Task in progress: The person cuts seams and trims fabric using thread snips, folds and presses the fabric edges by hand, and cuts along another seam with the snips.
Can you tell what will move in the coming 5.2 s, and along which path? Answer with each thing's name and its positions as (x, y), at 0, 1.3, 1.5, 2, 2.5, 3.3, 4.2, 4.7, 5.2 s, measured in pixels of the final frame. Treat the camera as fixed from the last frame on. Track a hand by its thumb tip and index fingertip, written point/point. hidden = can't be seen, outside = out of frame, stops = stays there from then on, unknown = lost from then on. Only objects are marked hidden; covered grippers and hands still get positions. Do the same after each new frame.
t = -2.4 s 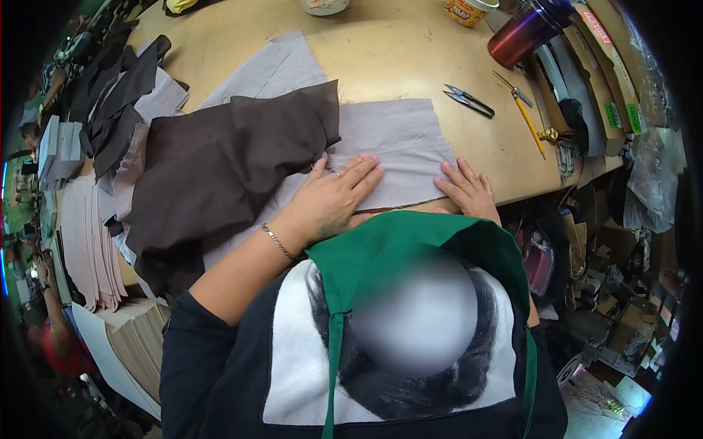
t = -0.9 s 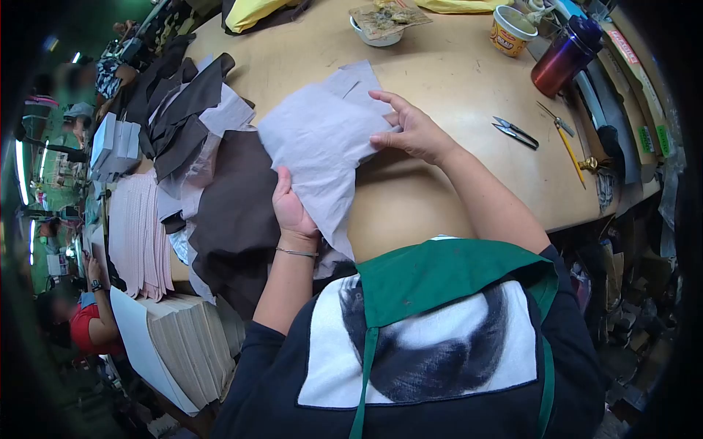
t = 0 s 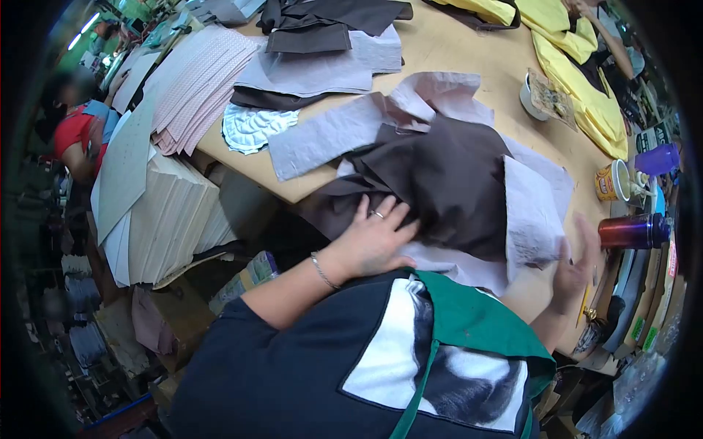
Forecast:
brown and lilac fabric piece: (439, 187) (413, 155) (437, 165) (448, 166) (463, 174) (494, 201) (475, 183) (484, 230) (518, 258)
left hand: (408, 267)/(413, 223) (509, 238)/(537, 221) (512, 240)/(520, 224) (507, 244)/(517, 236) (504, 253)/(521, 245) (514, 252)/(525, 249) (481, 230)/(491, 232) (465, 229)/(485, 230) (477, 242)/(490, 243)
right hand: (558, 239)/(577, 217) (516, 257)/(523, 240) (520, 244)/(528, 235) (533, 246)/(547, 232) (533, 259)/(563, 242) (583, 307)/(594, 247) (565, 341)/(571, 330) (595, 364)/(587, 367) (556, 358)/(572, 351)

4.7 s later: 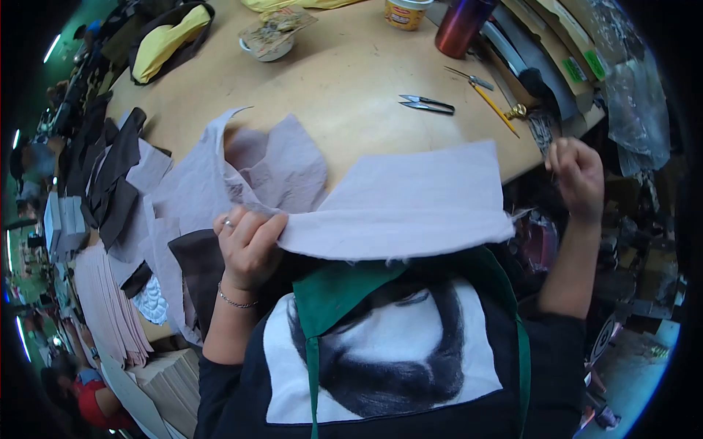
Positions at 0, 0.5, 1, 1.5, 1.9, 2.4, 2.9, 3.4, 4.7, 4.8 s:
brown and lilac fabric piece: (291, 214) (312, 217) (162, 399) (202, 417) (241, 232) (210, 239) (229, 229) (222, 227) (228, 208) (227, 207)
left hand: (278, 231)/(285, 217) (296, 228)/(299, 222) (157, 386)/(152, 376) outside (211, 165)/(209, 169) (297, 184)/(286, 168) (335, 205)/(309, 144) (313, 213)/(288, 155) (334, 166)/(331, 159) (336, 159)/(333, 154)
right hand: (560, 164)/(557, 170) (481, 235)/(488, 213) (133, 412)/(105, 397) (167, 369)/(161, 358) (345, 141)/(358, 124) (337, 184)/(343, 146) (335, 174)/(331, 160) (363, 159)/(360, 151) (345, 151)/(344, 159) (343, 151)/(342, 159)

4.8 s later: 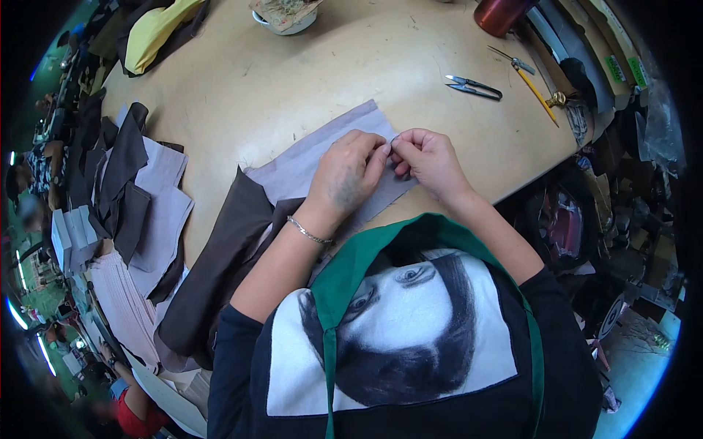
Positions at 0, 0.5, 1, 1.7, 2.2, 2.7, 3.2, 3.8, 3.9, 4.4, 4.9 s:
brown and lilac fabric piece: (264, 211) (256, 193) (258, 190) (267, 212) (269, 213) stops
left hand: (388, 152)/(382, 145) (381, 128)/(374, 126) (383, 132)/(376, 124) (389, 178)/(375, 131) unknown
right hand: (391, 141)/(390, 149) (393, 141)/(393, 145) (393, 148)/(400, 116) (403, 157)/(401, 149) (404, 159)/(398, 153) (408, 152)/(403, 142) (418, 155)/(408, 148) (416, 158)/(404, 151) (418, 156)/(406, 151) (413, 146)/(404, 135) (404, 146)/(403, 140)

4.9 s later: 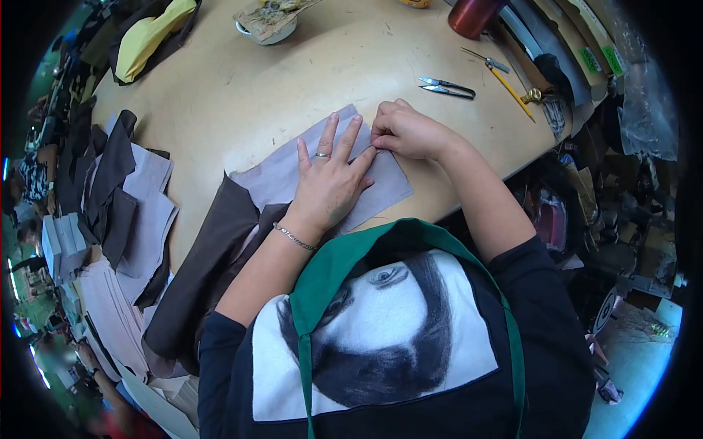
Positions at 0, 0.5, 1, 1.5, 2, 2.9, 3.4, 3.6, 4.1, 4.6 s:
brown and lilac fabric piece: (250, 219) (251, 220) (250, 218) (254, 240) (241, 255) (223, 225) (228, 222) (227, 221) (225, 220) (235, 222)
black thread snips: (448, 88) (448, 88) (448, 88) (448, 88) (448, 88) (441, 89) (358, 160) (350, 158) (360, 132) (374, 150)
left hand: (366, 180)/(373, 153) (366, 184)/(376, 157) (367, 185)/(375, 156) (344, 269)/(353, 237) (224, 293)/(228, 277) (396, 227)/(403, 193) (400, 227)/(408, 192) unknown
right hand: (379, 147)/(379, 141) (376, 141)/(378, 134) (389, 152)/(378, 151) (382, 171)/(370, 159) (365, 240)/(347, 221) (438, 103)/(442, 85) (385, 167)/(364, 148) (378, 167)/(354, 147) (376, 142)/(361, 124) (402, 156)/(379, 140)

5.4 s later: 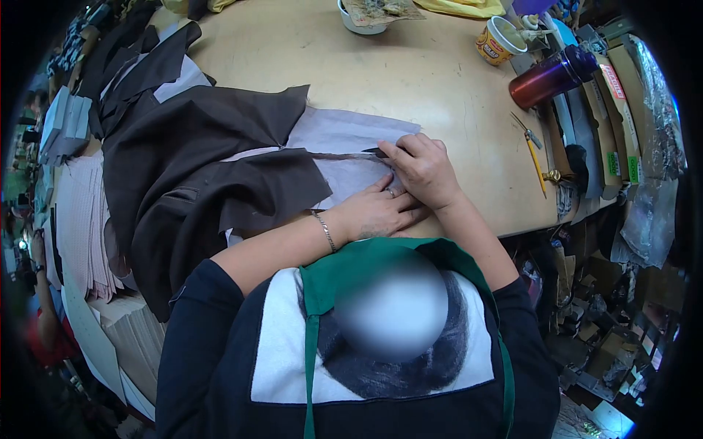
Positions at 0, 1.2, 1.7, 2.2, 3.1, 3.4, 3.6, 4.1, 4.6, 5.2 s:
black thread snips: (378, 153) (366, 150) (370, 150) (367, 148) (411, 161) (389, 161) (364, 157) (361, 153) (360, 151) (392, 153)
left hand: (405, 237)/(423, 212) (407, 241)/(423, 211) (405, 239)/(423, 211) (405, 239)/(418, 212) (382, 240)/(395, 200) stops
right hand: (392, 162)/(382, 145) (382, 158)/(370, 141) (380, 159)/(373, 143) (378, 158)/(372, 141) (425, 173)/(411, 151) (407, 173)/(394, 152) (384, 170)/(367, 148) (372, 165)/(364, 145) (373, 160)/(364, 144) (408, 164)/(394, 146)

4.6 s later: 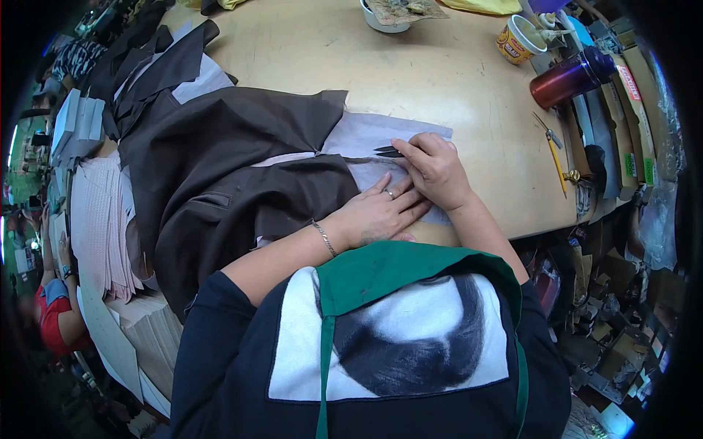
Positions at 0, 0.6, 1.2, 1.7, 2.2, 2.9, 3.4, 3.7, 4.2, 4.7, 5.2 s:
black thread snips: (391, 151) (424, 154) (376, 155) (357, 148) (393, 154) (368, 153) (373, 154) (383, 156) (357, 152) (350, 146) (371, 143)
left hand: (414, 242)/(428, 202) (413, 244)/(426, 201) (414, 244)/(426, 205) (410, 238)/(422, 208) (412, 238)/(429, 202) (413, 241)/(426, 208) (413, 243)/(429, 207) (414, 242)/(429, 206) (410, 241)/(419, 211) (406, 237)/(416, 211) (408, 235)/(427, 205)
right hand: (403, 160)/(395, 144) (439, 165)/(426, 147) (395, 165)/(379, 145) (375, 157)/(360, 138) (411, 167)/(398, 146) (389, 167)/(374, 148) (396, 166)/(378, 148) (406, 168)/(387, 147) (380, 163)/(363, 146) (366, 156)/(354, 139) (390, 153)/(380, 137)

